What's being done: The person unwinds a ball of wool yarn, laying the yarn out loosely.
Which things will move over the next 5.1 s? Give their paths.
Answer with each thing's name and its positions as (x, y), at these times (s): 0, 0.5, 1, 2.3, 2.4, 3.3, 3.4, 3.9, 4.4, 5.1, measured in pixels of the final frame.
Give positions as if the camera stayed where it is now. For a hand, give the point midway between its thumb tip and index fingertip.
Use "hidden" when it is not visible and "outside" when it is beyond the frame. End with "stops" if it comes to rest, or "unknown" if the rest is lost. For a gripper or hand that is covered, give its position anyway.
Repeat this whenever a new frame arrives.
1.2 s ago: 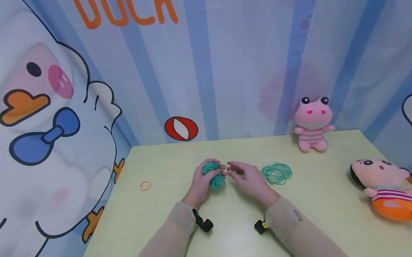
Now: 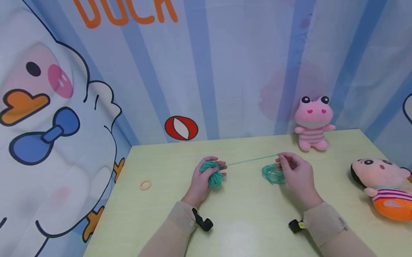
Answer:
teal ball of yarn: (212, 174) (210, 173) (211, 173) (215, 176) (216, 176) (212, 173) (212, 173) (211, 173) (205, 170) (210, 173)
right hand: (272, 154) (286, 156) (284, 162) (228, 166) (230, 165) (258, 154) (262, 153) (279, 153) (288, 157) (273, 157)

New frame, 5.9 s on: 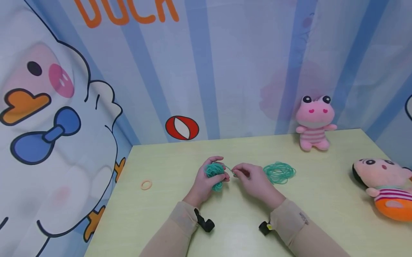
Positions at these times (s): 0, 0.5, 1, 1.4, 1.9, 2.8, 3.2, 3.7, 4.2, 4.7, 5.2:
teal ball of yarn: (215, 175) (215, 175) (214, 174) (210, 173) (209, 172) (210, 172) (212, 173) (212, 174) (212, 173) (210, 171) (208, 170)
left hand: (223, 163) (223, 163) (221, 161) (217, 159) (215, 159) (216, 158) (218, 159) (219, 160) (218, 160) (213, 157) (211, 156)
right hand: (230, 168) (229, 169) (242, 159) (265, 153) (283, 154) (282, 162) (258, 159) (229, 167) (243, 160) (269, 154) (288, 154)

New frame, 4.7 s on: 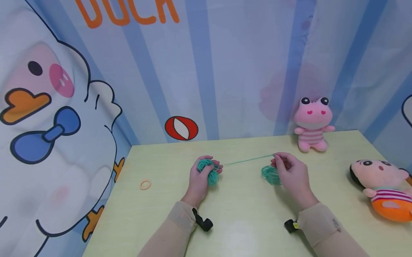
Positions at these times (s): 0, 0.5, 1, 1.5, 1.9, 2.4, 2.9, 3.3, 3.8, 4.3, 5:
right hand: (268, 154) (286, 155) (288, 161) (277, 159) (236, 160) (222, 165) (238, 158) (256, 156) (274, 155) (288, 157) (280, 159)

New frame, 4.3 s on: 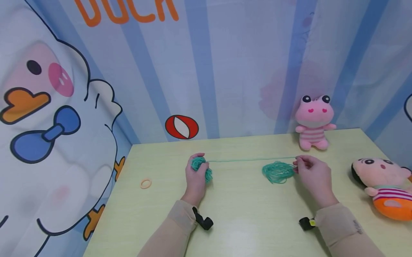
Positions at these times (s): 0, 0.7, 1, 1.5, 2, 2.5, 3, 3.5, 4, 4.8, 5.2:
teal ball of yarn: (202, 168) (205, 169) (207, 170) (211, 172) (211, 170) (210, 171) (208, 169) (207, 169) (209, 169) stops
left hand: (205, 155) (208, 155) (210, 156) (215, 157) (215, 155) (214, 156) (210, 155) (208, 154) (211, 154) (214, 154) (214, 155)
right hand: (289, 155) (281, 158) (253, 160) (224, 166) (235, 162) (258, 156) (280, 153) (289, 159) (281, 157) (228, 169) (244, 159)

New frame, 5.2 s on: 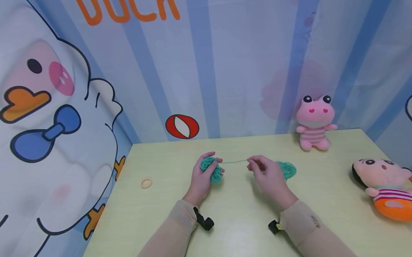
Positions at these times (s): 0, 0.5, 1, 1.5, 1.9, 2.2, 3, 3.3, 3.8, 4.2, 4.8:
right hand: (245, 159) (270, 153) (286, 152) (288, 158) (281, 155) (255, 159) (230, 167) (242, 158) (265, 153) (275, 152) (291, 154)

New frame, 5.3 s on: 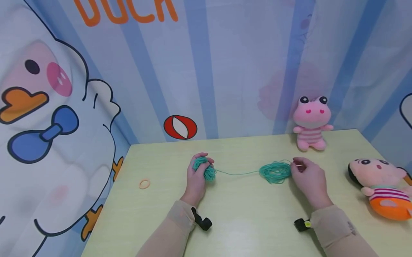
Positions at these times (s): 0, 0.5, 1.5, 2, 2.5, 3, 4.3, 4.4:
right hand: (285, 158) (251, 162) (235, 162) (257, 155) (280, 153) (285, 158) (223, 167) (224, 167)

